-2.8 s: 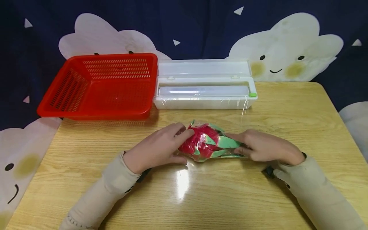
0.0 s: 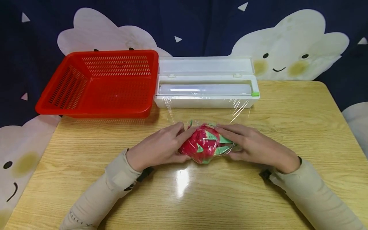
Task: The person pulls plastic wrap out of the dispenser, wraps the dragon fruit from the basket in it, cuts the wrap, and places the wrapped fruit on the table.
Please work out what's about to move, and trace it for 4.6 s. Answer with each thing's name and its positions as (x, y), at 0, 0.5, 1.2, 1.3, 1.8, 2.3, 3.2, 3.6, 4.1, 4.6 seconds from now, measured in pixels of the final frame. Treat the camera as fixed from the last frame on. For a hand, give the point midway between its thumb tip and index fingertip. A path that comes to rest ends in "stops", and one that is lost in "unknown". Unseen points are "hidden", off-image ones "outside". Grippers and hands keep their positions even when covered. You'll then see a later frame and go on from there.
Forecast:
pink and green dragon fruit: (206, 144) (208, 146) (208, 149) (208, 150) (208, 150) (207, 151) (207, 149) (208, 146) stops
right hand: (223, 142) (223, 144) (222, 146) (222, 147) (222, 148) (221, 150) (221, 147) (222, 142) stops

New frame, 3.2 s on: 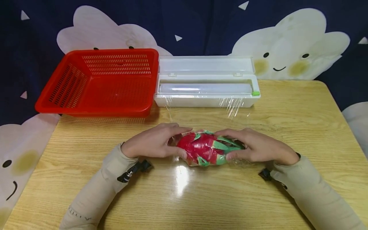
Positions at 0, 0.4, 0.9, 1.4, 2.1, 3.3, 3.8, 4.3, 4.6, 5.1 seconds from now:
left hand: (192, 143) (190, 140) (200, 144) (201, 143) (200, 144) (198, 140) (202, 147) stops
right hand: (221, 146) (222, 142) (222, 141) (222, 141) (232, 131) (256, 93) stops

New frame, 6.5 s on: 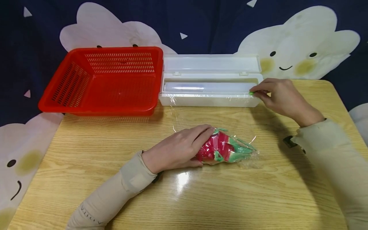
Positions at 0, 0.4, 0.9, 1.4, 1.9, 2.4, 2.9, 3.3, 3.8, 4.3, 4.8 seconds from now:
small green cutter slider: (252, 93) (248, 93) (244, 94) (243, 93) (241, 93) (240, 93) (239, 93) (237, 93) (234, 93) (230, 92) (213, 93)
right hand: (255, 93) (250, 93) (246, 93) (245, 92) (243, 92) (242, 92) (241, 92) (240, 93) (236, 92) (232, 93) (216, 92)

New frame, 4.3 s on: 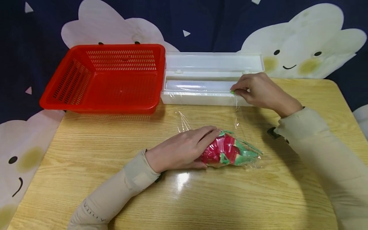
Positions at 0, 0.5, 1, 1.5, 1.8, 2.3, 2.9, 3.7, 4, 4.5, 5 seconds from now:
clear plastic wrap sheet: (216, 126) (215, 126) (215, 125) (214, 125) (213, 125) (212, 126) (210, 126) (208, 126) (209, 126) (210, 125) (216, 126)
small green cutter slider: (233, 91) (216, 92) (212, 91) (192, 90) (186, 90) (181, 91) (170, 90) (161, 90) (162, 89) stops
right hand: (235, 92) (219, 91) (214, 90) (194, 90) (188, 90) (182, 90) (172, 89) (163, 90) (164, 89) (181, 84) (218, 95)

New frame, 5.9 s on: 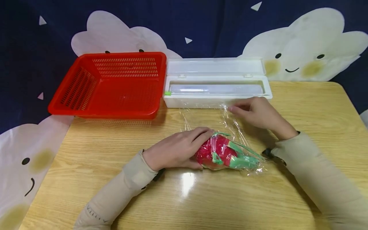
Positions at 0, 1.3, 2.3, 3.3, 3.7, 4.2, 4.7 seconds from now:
pink and green dragon fruit: (221, 152) (221, 149) (222, 149) (220, 149) (218, 147) (216, 145) (216, 144)
right hand: (231, 110) (235, 110) (231, 119) (241, 112) (240, 122) (232, 136) (225, 141)

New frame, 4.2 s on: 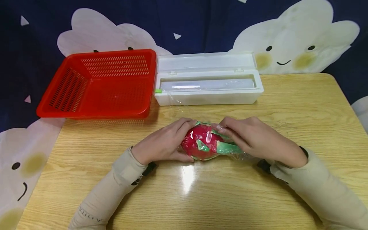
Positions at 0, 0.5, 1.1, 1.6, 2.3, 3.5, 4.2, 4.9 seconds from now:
left hand: (197, 143) (197, 143) (196, 142) (197, 143) (197, 143) (198, 142) (185, 122) (177, 108)
right hand: (221, 133) (214, 138) (214, 143) (211, 144) (209, 138) (201, 140) stops

